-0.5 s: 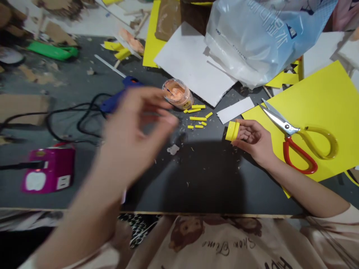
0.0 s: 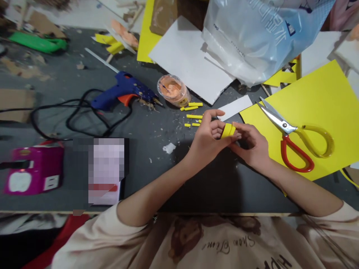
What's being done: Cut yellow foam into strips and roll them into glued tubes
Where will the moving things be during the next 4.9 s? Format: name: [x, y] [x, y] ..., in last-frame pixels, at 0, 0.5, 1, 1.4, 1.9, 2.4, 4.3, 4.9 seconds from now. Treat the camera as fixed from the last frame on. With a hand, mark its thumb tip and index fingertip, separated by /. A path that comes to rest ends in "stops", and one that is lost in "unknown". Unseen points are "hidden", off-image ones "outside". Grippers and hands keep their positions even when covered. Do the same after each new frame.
small rolled yellow foam piece: [228, 131] [224, 138] [229, 125] [227, 129] [226, 131] [228, 131] [226, 134] [229, 131]
left hand: [242, 137]/[223, 117] [225, 140]/[225, 125] [231, 134]/[225, 129] [229, 134]/[223, 134] [229, 134]/[222, 137] [229, 136]/[223, 131] unknown
right hand: [227, 144]/[230, 126] [226, 142]/[226, 139] [230, 129]/[235, 132] [227, 133]/[232, 135] [228, 133]/[231, 137] [227, 135]/[232, 133] [225, 136]/[229, 138] [229, 133]/[232, 135]

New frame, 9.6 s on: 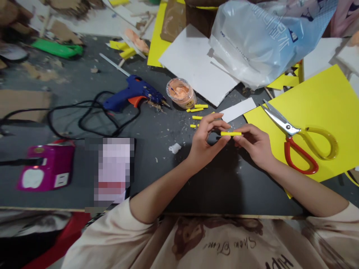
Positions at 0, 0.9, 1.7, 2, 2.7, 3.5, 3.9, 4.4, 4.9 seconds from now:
left hand: [231, 137]/[225, 120] [230, 136]/[229, 136] [233, 139]/[231, 135] [234, 138]/[230, 137] [232, 137]/[225, 138] [231, 137]/[231, 137] [232, 140]/[230, 140] [230, 134]/[228, 136] [231, 137]/[231, 136]
right hand: [232, 137]/[233, 136] [234, 137]/[234, 137] [238, 133]/[239, 141] [239, 131]/[242, 147] [240, 132]/[238, 148] [233, 137]/[230, 142] [232, 139]/[230, 142] [231, 137]/[230, 138] [231, 137]/[234, 145]

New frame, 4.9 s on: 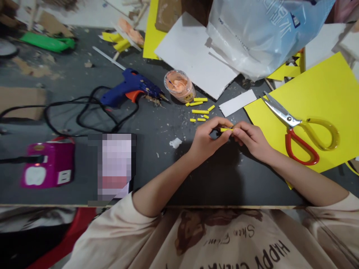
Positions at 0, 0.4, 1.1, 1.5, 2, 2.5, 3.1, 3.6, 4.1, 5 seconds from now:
small rolled yellow foam piece: [227, 130] [225, 125] [244, 141] [234, 136] [226, 130] [211, 138] [226, 142] [217, 115] [226, 120] [226, 123]
scissors with red and yellow handles: [293, 123] [293, 123] [293, 123] [270, 144] [315, 125] [323, 113] [331, 119] stops
large yellow foam sheet: [309, 114] [309, 114] [296, 141] [286, 148] [272, 149] [262, 176] [271, 171] [265, 173] [265, 171] [265, 169]
left hand: [232, 130]/[231, 129] [225, 122]/[227, 124] [241, 136]/[243, 141] [237, 133]/[238, 138] [227, 127]/[227, 132] [220, 144]/[217, 150] [231, 141]/[229, 144] [221, 114]/[216, 115] [228, 130]/[227, 118] [230, 129]/[227, 121]
right hand: [232, 130]/[235, 138] [235, 135]/[247, 141] [246, 146]/[255, 160] [263, 140]/[273, 134] [305, 124]/[314, 124] [292, 119]/[296, 108] [258, 116]/[261, 122] [231, 126]/[232, 130] [235, 125]/[237, 130] [240, 125]/[238, 130]

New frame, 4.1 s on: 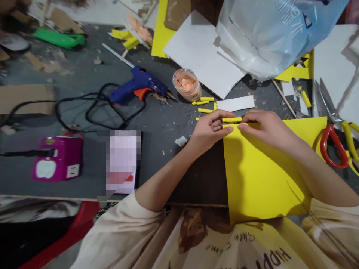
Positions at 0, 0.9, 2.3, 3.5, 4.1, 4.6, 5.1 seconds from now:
small rolled yellow foam piece: [232, 120] [232, 123] [232, 123] [232, 123] [232, 124] [232, 124] [219, 111]
left hand: [234, 130]/[233, 118] [236, 130]/[233, 121] [231, 125]/[232, 123] [231, 125]/[234, 124] [232, 125]/[233, 124] [233, 126]/[234, 125] [221, 113]/[220, 108]
right hand: [240, 125]/[242, 130] [246, 126]/[243, 130] [244, 125]/[242, 131] [248, 124]/[249, 130] stops

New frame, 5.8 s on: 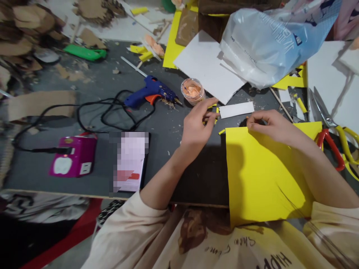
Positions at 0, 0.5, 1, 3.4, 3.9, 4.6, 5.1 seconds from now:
small rolled yellow foam piece: [222, 132] [222, 132] [222, 132] [222, 132] [210, 131] [202, 123] [202, 123]
large yellow foam sheet: [271, 175] [274, 175] [271, 171] hidden [293, 122] [280, 93] [280, 91]
left hand: [217, 112]/[219, 102] [227, 143]/[227, 142] [208, 122]/[213, 114] [230, 170]/[237, 149] [210, 141]/[216, 134] [226, 151]/[230, 139] [217, 146]/[216, 153]

